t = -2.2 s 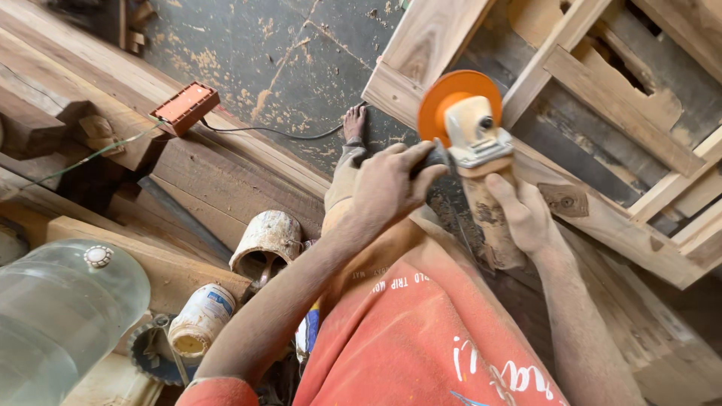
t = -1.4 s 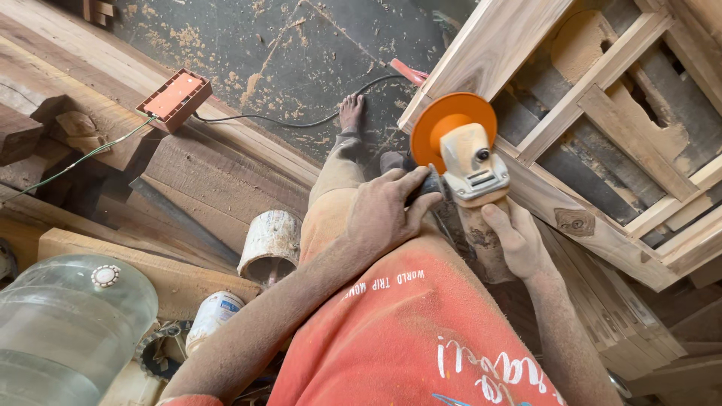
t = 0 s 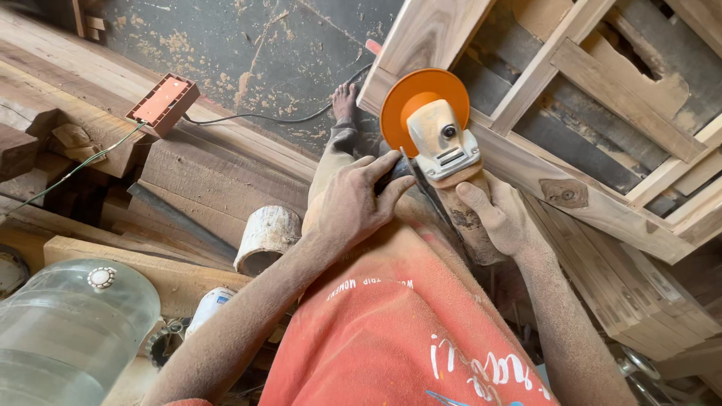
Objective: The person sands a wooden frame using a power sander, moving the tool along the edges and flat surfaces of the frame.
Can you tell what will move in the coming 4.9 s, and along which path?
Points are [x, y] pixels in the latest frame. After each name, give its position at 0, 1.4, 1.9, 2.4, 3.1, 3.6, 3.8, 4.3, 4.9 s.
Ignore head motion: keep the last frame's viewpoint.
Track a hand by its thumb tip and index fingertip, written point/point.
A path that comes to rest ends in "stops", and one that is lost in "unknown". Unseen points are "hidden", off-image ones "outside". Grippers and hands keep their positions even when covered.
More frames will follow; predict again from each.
power sander with orange disc: [451, 171] [645, 288] [664, 295] [575, 234] [434, 125] outside outside outside outside
left hand: [408, 183]/[396, 156] [633, 278]/[623, 264] [651, 276]/[650, 263] [552, 231]/[541, 208] [386, 133]/[372, 106] outside outside outside outside
right hand: [463, 185]/[455, 172] [648, 298]/[616, 283] [680, 304]/[647, 288] [582, 241]/[560, 229] [449, 135]/[438, 128] outside/[529, 38] outside outside/[660, 6] outside

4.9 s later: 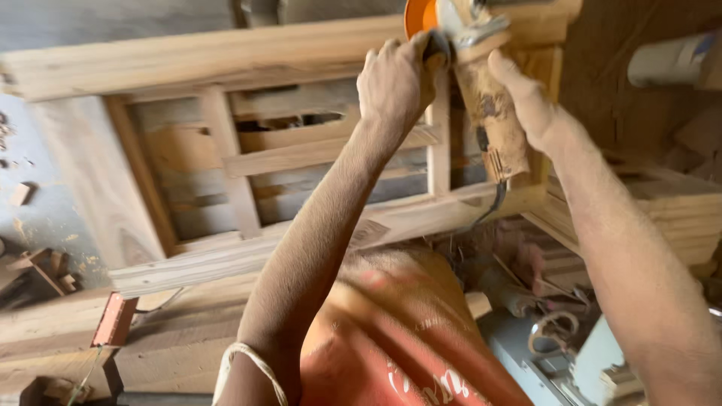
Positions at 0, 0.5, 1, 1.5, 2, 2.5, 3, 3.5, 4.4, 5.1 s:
power sander with orange disc: [482, 62] [595, 69] [575, 156] [557, 237] [564, 174] [582, 161] [551, 247] [482, 263] [474, 265] [582, 161]
left hand: [438, 66]/[427, 46] [547, 62]/[537, 44] [554, 143]/[543, 132] [546, 223]/[533, 209] [538, 156]/[523, 151] [538, 135]/[531, 136] [538, 234]/[526, 219] [462, 262]/[459, 242] [446, 263]/[443, 245] [555, 143]/[545, 128]
right hand: [494, 61]/[469, 74] [624, 64]/[577, 82] [594, 163]/[551, 172] [559, 252]/[532, 248] [586, 180]/[549, 182] [613, 161]/[569, 151] [557, 257]/[527, 256] [488, 273]/[469, 265] [485, 280]/[463, 278] [607, 168]/[568, 166]

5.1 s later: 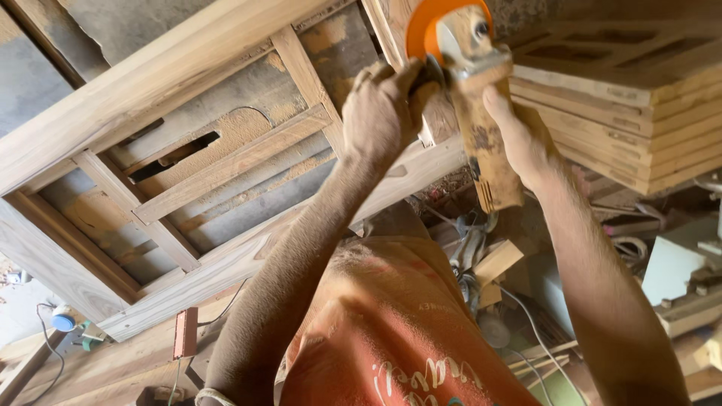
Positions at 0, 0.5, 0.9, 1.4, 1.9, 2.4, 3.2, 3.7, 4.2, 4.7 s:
power sander with orange disc: [476, 90] [450, 42] [486, 145] [448, 208] [498, 164] [496, 129] [383, 249] [266, 289] [166, 314] [109, 328]
left hand: [430, 83]/[420, 66] outside/[350, 3] [441, 139]/[438, 132] [419, 211]/[413, 189] [454, 160]/[447, 148] [448, 133]/[443, 130] [345, 264]/[344, 245] [238, 315]/[235, 298] [160, 351]/[147, 338] [115, 362]/[112, 348]

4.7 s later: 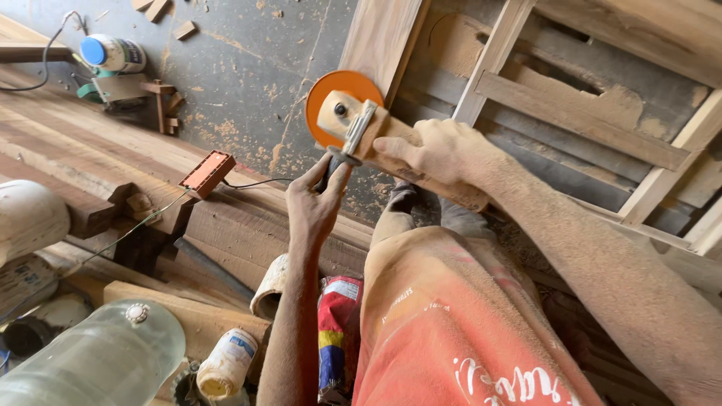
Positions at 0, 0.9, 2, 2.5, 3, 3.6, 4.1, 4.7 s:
power sander with orange disc: [375, 138] outside [701, 86] outside outside outside outside outside
left hand: [345, 169]/[333, 151] [457, 87]/[427, 63] [664, 195]/[640, 168] [407, 182]/[358, 131] [392, 154]/[350, 110] [396, 172]/[348, 135] [394, 173]/[344, 136] [527, 214]/[562, 179]
right hand: [386, 148]/[427, 155] outside outside/[687, 44] outside outside outside outside outside/[712, 370]

